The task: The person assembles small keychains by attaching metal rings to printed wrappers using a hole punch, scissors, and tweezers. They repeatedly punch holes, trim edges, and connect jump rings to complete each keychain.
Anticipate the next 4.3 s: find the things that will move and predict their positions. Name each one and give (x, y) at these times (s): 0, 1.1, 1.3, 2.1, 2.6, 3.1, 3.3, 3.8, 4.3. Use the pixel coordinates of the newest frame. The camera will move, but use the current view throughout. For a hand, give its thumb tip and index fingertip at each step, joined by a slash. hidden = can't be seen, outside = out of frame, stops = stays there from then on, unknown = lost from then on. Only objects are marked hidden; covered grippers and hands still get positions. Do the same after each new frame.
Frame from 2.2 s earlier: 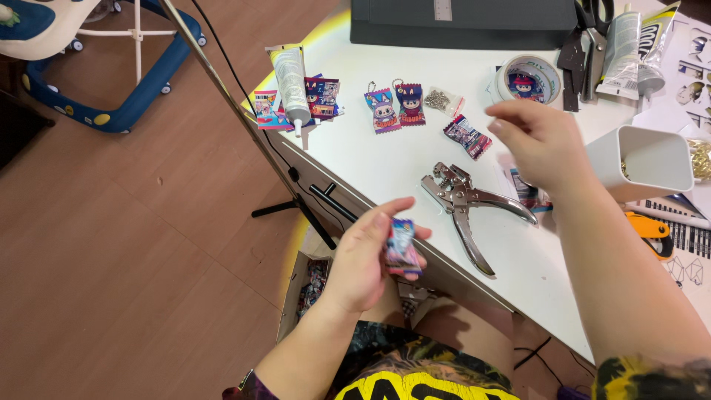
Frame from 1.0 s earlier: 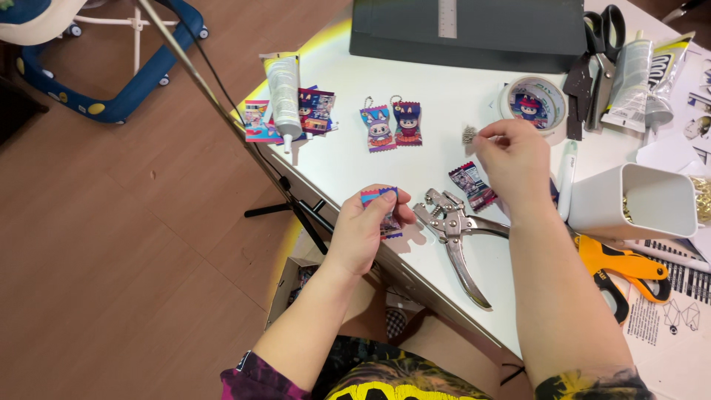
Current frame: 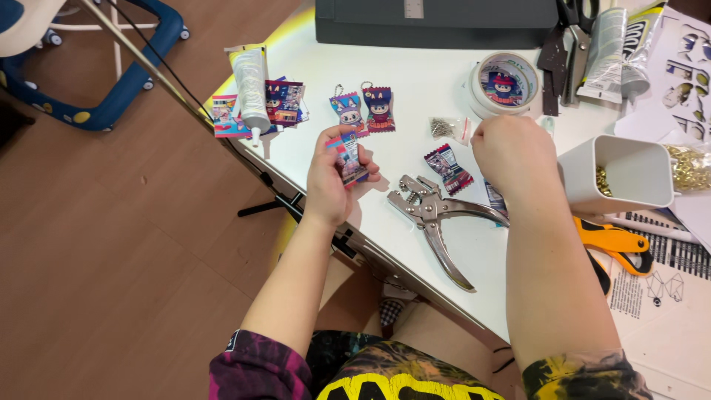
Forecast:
blue and pink candy-wrapper charm: (350, 159) (411, 139) (395, 133) (270, 193) (283, 274) (296, 236) (351, 203) (438, 112) (422, 113)
red and navy candy-wrapper charm: (449, 169) (445, 154) (437, 144) (308, 209) (291, 285) hidden hidden hidden hidden
small clear bag of ball chains: (449, 129) (436, 116) (433, 116) (431, 121) (438, 112) (431, 115) (435, 116) (441, 111) (448, 106)
dark purple bunny wrapper keychain: (379, 109) (379, 109) (379, 109) (379, 109) (379, 109) (379, 109) (379, 109) (369, 97) (374, 97)
left hand: (336, 150)/(351, 129) (434, 153)/(430, 137) (430, 145)/(414, 129) (309, 197)/(289, 182) (284, 281)/(283, 274) (310, 234)/(306, 234) (371, 200)/(362, 195) (430, 126)/(425, 109) (442, 117)/(433, 106)
right hand: (482, 138)/(478, 144) (456, 114)/(457, 117) (446, 122)/(454, 119) (444, 125)/(450, 122) (449, 108)/(458, 110) (440, 116)/(450, 97) (446, 118)/(453, 107) (451, 120)/(448, 116) (458, 108)/(459, 92)

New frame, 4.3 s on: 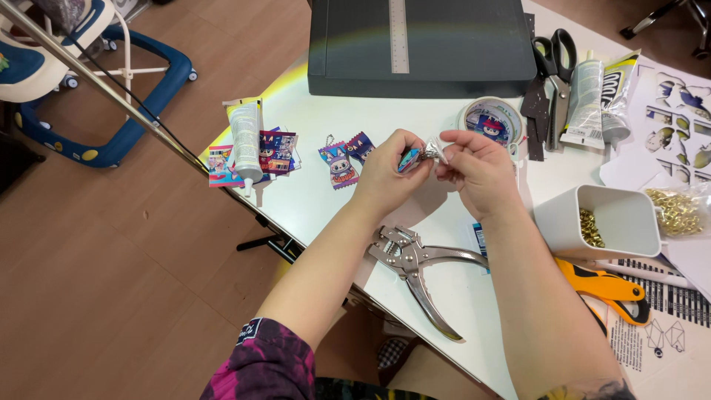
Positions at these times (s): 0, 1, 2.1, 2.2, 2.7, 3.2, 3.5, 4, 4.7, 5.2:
blue and pink candy-wrapper charm: (409, 160) (411, 162) (410, 165) (409, 164) (406, 163) (403, 160) (400, 156) (402, 159) (397, 154) (391, 149)
small clear bag of ball chains: (434, 153) (433, 154) (427, 158) (427, 157) (421, 156) (417, 155) (416, 156) (419, 164) (419, 169) (415, 170)
left hand: (428, 164)/(419, 154) (429, 159)/(429, 153) (426, 163)/(429, 153) (424, 165)/(427, 150) (415, 167)/(424, 126) (415, 166)/(418, 122) (416, 161)/(420, 133) (416, 164)/(424, 148) (408, 151)/(411, 142) (396, 156)/(397, 131)
right hand: (445, 155)/(445, 139) (437, 158)/(438, 157) (435, 166)/(427, 157) (435, 164)/(427, 157) (435, 165)/(425, 159) (432, 164)/(427, 160) (432, 159)/(426, 154) (430, 173)/(435, 176) (447, 210)/(450, 215) (589, 251)/(583, 228)

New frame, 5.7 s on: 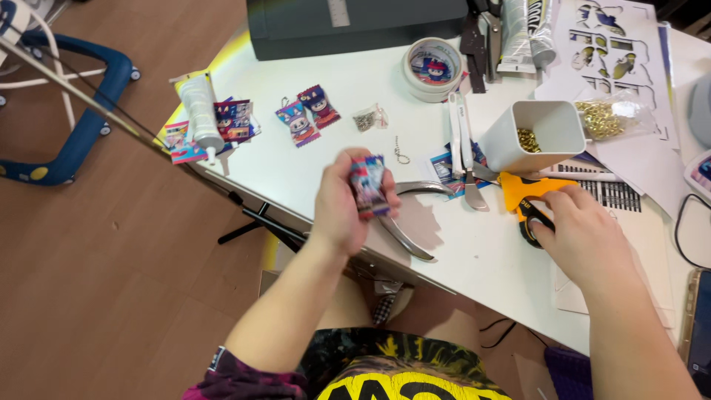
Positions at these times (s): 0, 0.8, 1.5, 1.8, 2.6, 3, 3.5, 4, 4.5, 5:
blue and pink candy-wrapper charm: (370, 186) (397, 239) (406, 254) (410, 260) (421, 264) (424, 268) (429, 272) (430, 275) (430, 276) (413, 268)
orange and black scissors: (531, 206) (560, 222) (467, 249) (467, 257) (477, 259) (478, 262) (481, 275) (479, 277) (475, 278) (457, 268)
left hand: (353, 156)/(369, 157) (383, 220)/(397, 219) (380, 234)/(414, 234) (368, 239)/(429, 232) (389, 256)/(438, 243) (371, 249)/(442, 248) (372, 232)/(441, 257) (400, 238)/(437, 259) (418, 245)/(445, 262) (399, 237)/(419, 255)
right hand: (538, 225)/(545, 199) (583, 278)/(536, 225) (472, 271)/(494, 221) (476, 285)/(498, 221) (480, 293)/(514, 222) (494, 300)/(512, 222) (474, 304)/(486, 245) (468, 308)/(483, 243) (456, 299)/(484, 244) (441, 298)/(463, 239)

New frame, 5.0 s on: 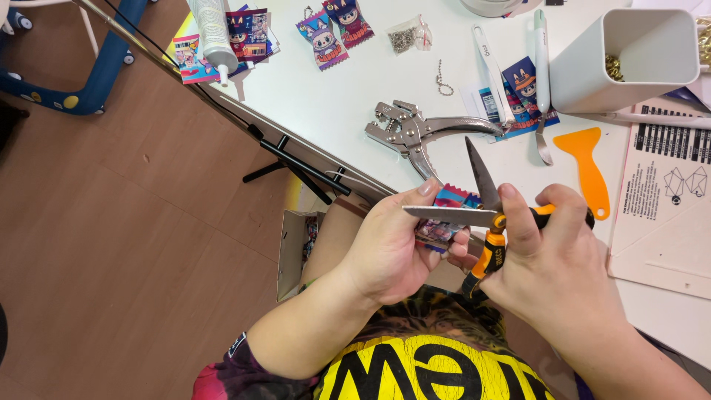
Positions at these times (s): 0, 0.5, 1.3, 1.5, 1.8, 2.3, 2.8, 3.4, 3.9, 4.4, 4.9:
blue and pink candy-wrapper charm: (448, 218) (444, 216) (442, 212) (444, 211) (442, 208) (438, 205) (432, 204) (429, 188) (448, 201) (445, 195) (449, 201)
orange and black scissors: (499, 221) (501, 223) (495, 222) (497, 222) (495, 220) (489, 217) (485, 215) (487, 222) (487, 204) (484, 212) (488, 213)
left hand: (435, 182)/(456, 203) (438, 186)/(452, 210) (439, 179)/(452, 205) (442, 180)/(451, 207) (440, 177)/(450, 204) (436, 175)/(440, 204) (431, 174)/(439, 202) (404, 176)/(427, 159) (443, 216)/(442, 184) (449, 218)/(454, 173) (452, 225)/(461, 175)
right hand: (474, 253)/(512, 189) (460, 253)/(509, 183) (477, 274)/(500, 192) (496, 270)/(503, 193) (500, 270)/(503, 192) (495, 265)/(497, 188) (502, 264)/(492, 186) (442, 289)/(499, 188) (468, 264)/(502, 175) (479, 268)/(501, 177) (474, 268)/(504, 178)

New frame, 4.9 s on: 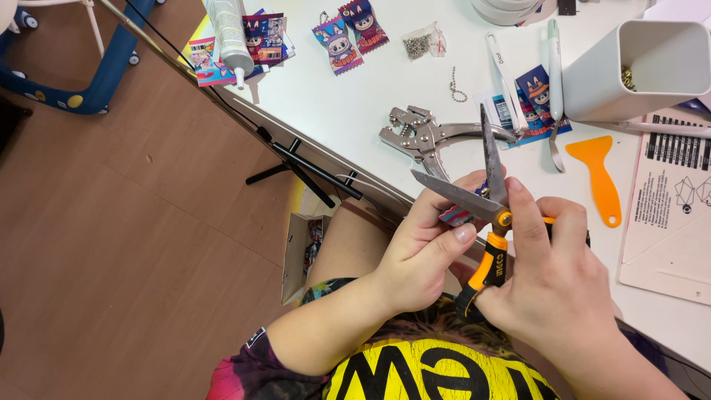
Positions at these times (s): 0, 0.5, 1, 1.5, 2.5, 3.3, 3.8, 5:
blue and pink candy-wrapper charm: (465, 207) (462, 207) (454, 204) (448, 199) (450, 167) (453, 190) (463, 205) (476, 212)
orange and black scissors: (503, 219) (498, 217) (489, 213) (484, 207) (484, 187) (580, 201) (618, 199) (618, 199)
left hand: (469, 231)/(477, 182) (465, 230)/(473, 186) (461, 226)/(466, 192) (454, 217)/(461, 184) (448, 176)/(459, 155) (468, 192)/(462, 181) (475, 209)/(475, 198) (491, 222)/(485, 208)
right hand: (486, 274)/(519, 185) (470, 262)/(512, 185) (473, 260)/(503, 186) (466, 253)/(498, 182) (448, 258)/(497, 162) (599, 264)/(583, 185) (500, 208)/(500, 195) (498, 224)/(491, 218)

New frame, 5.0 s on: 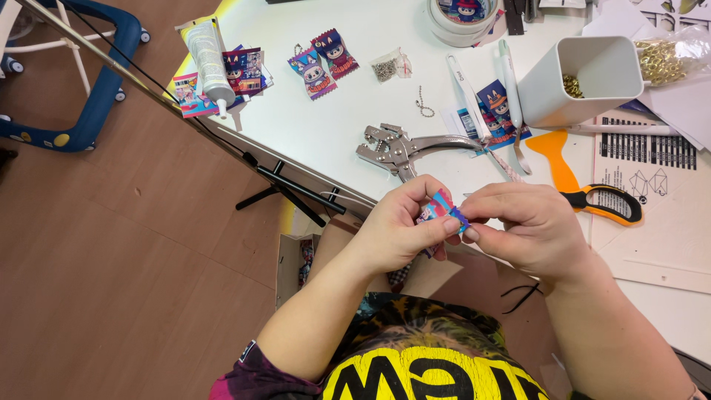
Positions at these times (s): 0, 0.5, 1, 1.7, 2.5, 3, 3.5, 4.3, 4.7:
blue and pink candy-wrapper charm: (444, 217) (443, 220) (437, 234) (418, 209) (419, 202) (421, 199) (421, 198) (422, 197) (430, 174)
white container of gold eyelets: (582, 80) (582, 80) (582, 80) (582, 80) (582, 80) (582, 80) (582, 80) (579, 76) (571, 96)
small dark metal disc: hidden hidden hidden hidden hidden (582, 77) hidden hidden (544, 107)
left hand: (458, 224)/(453, 213) (454, 215)/(461, 212) (451, 228)/(456, 226) (423, 191)/(436, 187) (421, 188)/(424, 184) (419, 181)/(424, 179) (419, 181)/(426, 179) (422, 184)/(426, 178) (440, 179)/(435, 163)
right hand: (465, 226)/(457, 221) (464, 210)/(465, 215) (478, 199)/(471, 208) (592, 114)/(571, 108) (573, 95)/(572, 104) (599, 76)/(572, 78) (608, 72)/(582, 64) (603, 68)/(603, 64) (618, 97)/(605, 83)

